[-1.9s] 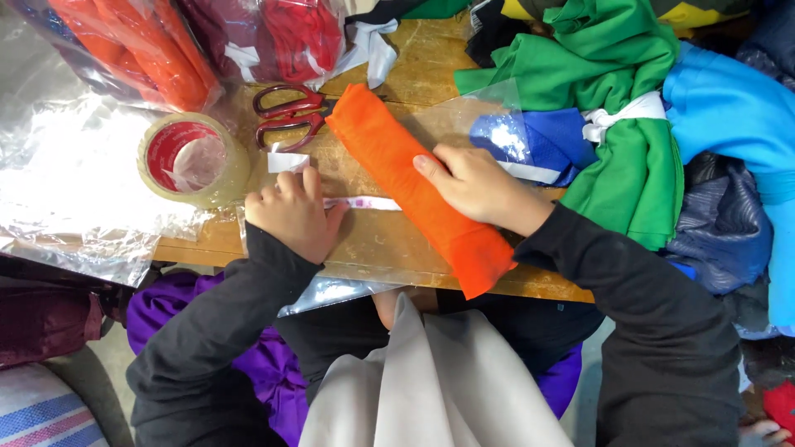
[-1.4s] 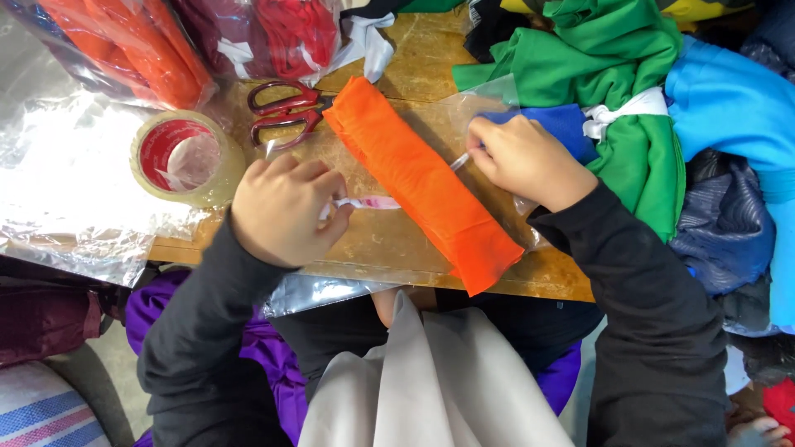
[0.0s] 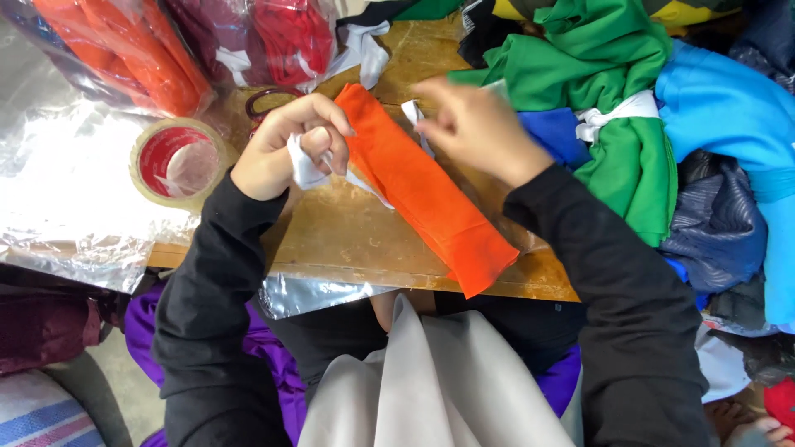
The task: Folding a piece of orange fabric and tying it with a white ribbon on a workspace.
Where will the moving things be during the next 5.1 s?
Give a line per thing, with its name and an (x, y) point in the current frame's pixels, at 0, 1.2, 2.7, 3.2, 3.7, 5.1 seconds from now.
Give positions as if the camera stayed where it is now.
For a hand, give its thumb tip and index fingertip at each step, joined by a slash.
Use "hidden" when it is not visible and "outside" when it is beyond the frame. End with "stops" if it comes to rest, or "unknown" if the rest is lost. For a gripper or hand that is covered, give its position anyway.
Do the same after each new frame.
white ribbon: (363, 184) (377, 155) (411, 150) (418, 182) (413, 174) (403, 188)
left hand: (326, 134)/(346, 132) (356, 104)/(433, 52) (384, 134)/(417, 120) (379, 254)/(382, 279) (421, 194)/(402, 137) (353, 104)/(363, 93)
right hand: (423, 118)/(421, 101) (421, 98)/(449, 61) (474, 138)/(477, 148) (522, 85)/(537, 95) (435, 158)/(436, 156) (443, 145)/(425, 144)

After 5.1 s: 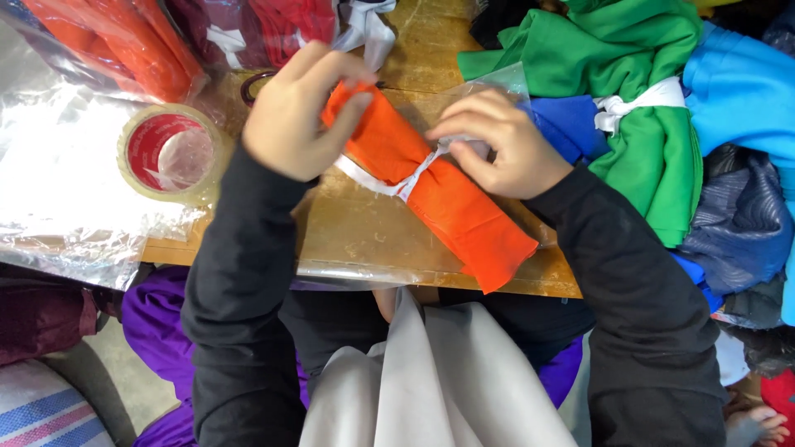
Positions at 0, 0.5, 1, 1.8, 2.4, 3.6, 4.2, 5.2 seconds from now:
orange fabric: (429, 181) (425, 186) (427, 184) (459, 131) stops
white ribbon: (410, 184) (403, 185) (416, 185) (426, 180) (432, 172) (454, 123) (463, 127) (455, 117)
left hand: (357, 94)/(369, 82) (398, 109)/(389, 106) (395, 107)/(391, 111) (410, 185)/(396, 172) (404, 215)/(399, 215) (450, 126)/(449, 110) (453, 142)/(460, 143) (444, 132)/(447, 130)
right hand: (454, 138)/(434, 137) (422, 164)/(423, 164) (442, 172)/(436, 176) (454, 145)/(454, 148) (464, 129)/(476, 137) (487, 123)/(471, 121) (478, 135)/(484, 127) (491, 109)/(475, 109)

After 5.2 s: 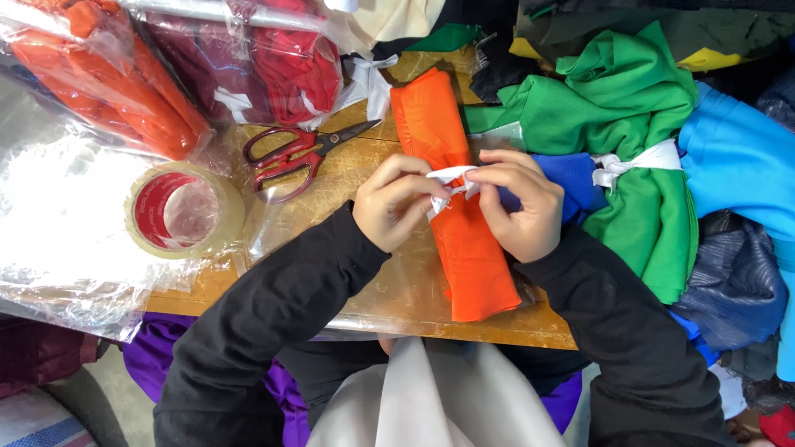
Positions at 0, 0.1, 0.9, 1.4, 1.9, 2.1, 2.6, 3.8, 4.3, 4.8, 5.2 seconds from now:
orange fabric: (456, 196) (456, 196) (456, 196) (456, 196) (456, 196) (456, 196) (456, 196) (456, 196) (456, 205) (435, 183) (421, 190)
white ribbon: (452, 181) (454, 183) (453, 190) (455, 194) (452, 200) (458, 197) (446, 199) (460, 198) (453, 200) (435, 217) (434, 249)
left hand: (442, 196)/(444, 194) (440, 195)/(443, 193) (440, 192)/(443, 191) (443, 203)/(446, 200) (446, 207)/(448, 210) (454, 202)/(456, 204) (457, 181)/(457, 178) (423, 200)/(422, 185) (435, 198)/(409, 164) (422, 162)/(426, 136) (379, 148)/(420, 141)
right hand: (487, 174)/(472, 175) (492, 168)/(482, 166) (487, 190)/(486, 184) (494, 178)/(487, 201) (469, 194)/(466, 184) (464, 195)/(475, 187) (467, 183)/(459, 189) (506, 189)/(519, 188) (464, 210)/(476, 195) (442, 251)/(445, 179) (483, 230)/(456, 205)

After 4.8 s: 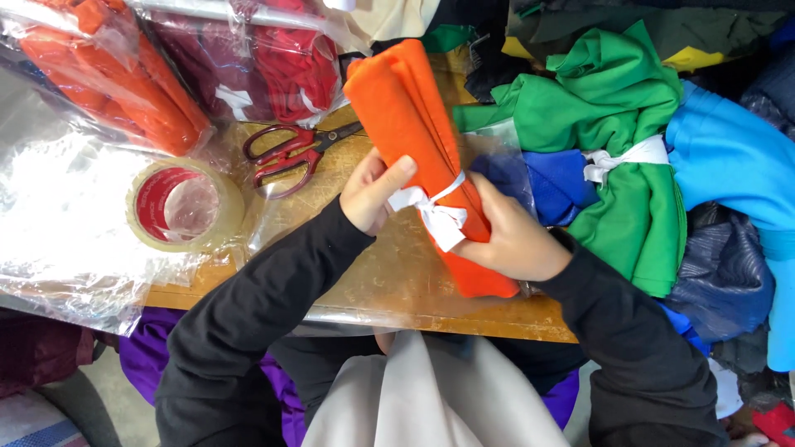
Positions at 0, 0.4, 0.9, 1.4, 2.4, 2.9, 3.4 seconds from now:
orange fabric: (432, 174) (419, 178) (444, 194) (410, 155) (459, 211) (469, 202) (657, 128)
white ribbon: (432, 211) (432, 241) (424, 261) (437, 211) (455, 134) (463, 137) (608, 66)
left hand: (420, 158)/(423, 134) (378, 142)/(418, 137) (433, 164)/(467, 182) (415, 183)/(403, 133) (465, 208)/(466, 221) (453, 203)/(427, 157) (434, 166)/(422, 127)
right hand: (440, 244)/(442, 175) (479, 223)/(453, 198) (430, 243)/(413, 215) (452, 214)/(452, 160) (462, 250)/(478, 137) (465, 228)/(482, 137) (608, 165)/(577, 100)

